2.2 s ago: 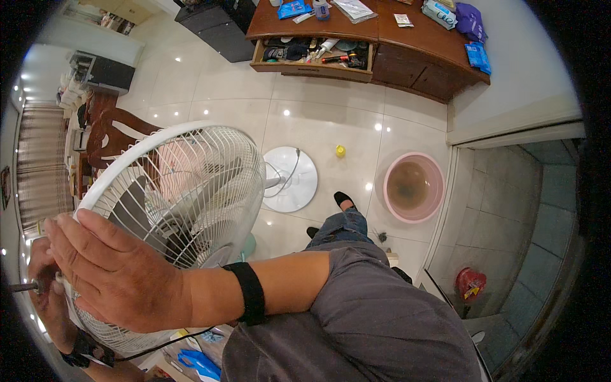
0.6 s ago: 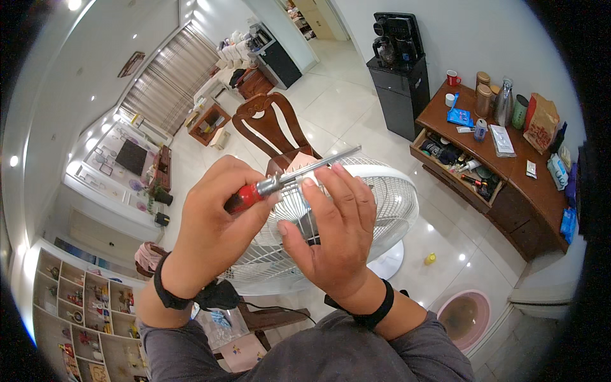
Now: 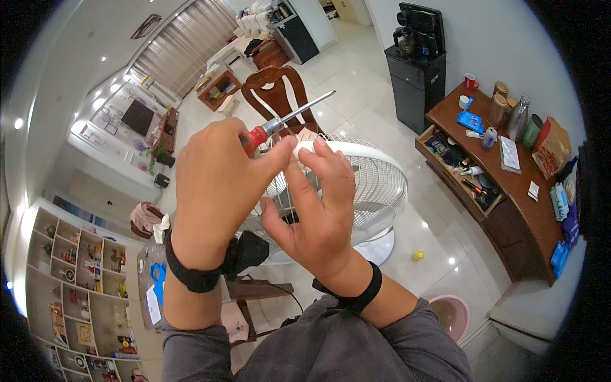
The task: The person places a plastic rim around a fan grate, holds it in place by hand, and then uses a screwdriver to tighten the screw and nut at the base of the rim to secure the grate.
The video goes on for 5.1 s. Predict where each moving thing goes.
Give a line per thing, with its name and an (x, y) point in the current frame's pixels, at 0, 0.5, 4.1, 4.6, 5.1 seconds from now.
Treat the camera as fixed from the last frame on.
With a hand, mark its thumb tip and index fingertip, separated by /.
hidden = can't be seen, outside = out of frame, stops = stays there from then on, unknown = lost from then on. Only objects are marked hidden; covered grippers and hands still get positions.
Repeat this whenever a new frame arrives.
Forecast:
red-handled screwdriver: (281, 121) (284, 108) hidden (195, 99) (281, 104)
white plastic fan rim: (348, 149) (365, 152) (174, 183) (313, 120) (360, 281)
white wire front fan grate: (277, 229) (343, 225) (193, 269) (282, 228) (340, 264)
left hand: (282, 141)/(242, 154) (276, 131)/(241, 138) (165, 167)/(145, 152) (224, 115)/(206, 125) (271, 114)/(253, 115)
right hand: (272, 200)/(289, 153) (289, 209)/(295, 187) (388, 290)/(389, 289) (389, 264)/(388, 264) (414, 187)/(409, 184)

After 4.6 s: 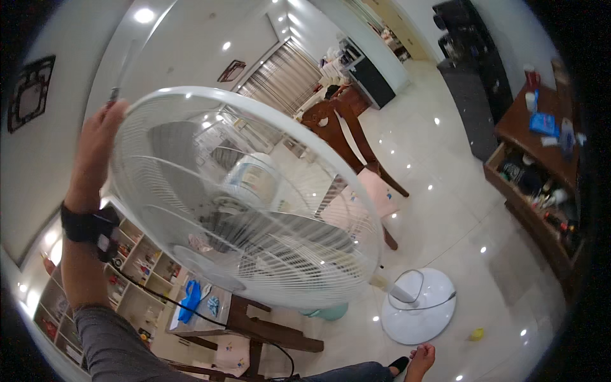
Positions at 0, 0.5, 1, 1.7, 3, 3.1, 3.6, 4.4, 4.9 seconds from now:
red-handled screwdriver: (116, 92) (181, 86) (199, 60) (198, 41) (201, 56) (201, 56) (203, 48) hidden hidden
white plastic fan rim: (272, 117) (225, 339) (176, 268) (149, 102) (198, 300) (202, 319) (204, 334) (113, 46) (104, 45)
white wire front fan grate: (220, 244) (210, 297) (347, 346) stops
left hand: (135, 102)/(140, 115) (167, 96)/(164, 102) (196, 70)/(193, 73) (194, 61)/(187, 66) (196, 72)/(194, 70) (196, 74)/(194, 72) (196, 67)/(196, 61) (83, 58)/(67, 32) (59, 75)/(55, 38)
right hand: (423, 343)/(423, 343) (431, 208)/(425, 204) (491, 303)/(491, 294) (439, 286)/(433, 278) (355, 200)/(343, 196) (346, 201)/(335, 194) (358, 211)/(343, 206) (115, 50)/(121, 3) (89, 53)/(109, 25)

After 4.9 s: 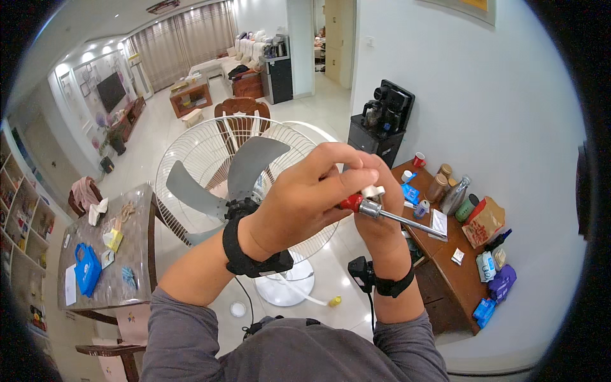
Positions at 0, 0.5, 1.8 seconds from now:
red-handled screwdriver: (384, 213) (145, 251) (132, 261)
white plastic fan rim: (310, 128) (332, 125) (312, 177)
left hand: (351, 208)/(366, 182) (151, 255)/(152, 252) (136, 261)/(133, 258)
right hand: (343, 182)/(346, 158) (397, 146)/(395, 132) (353, 207)/(367, 200)

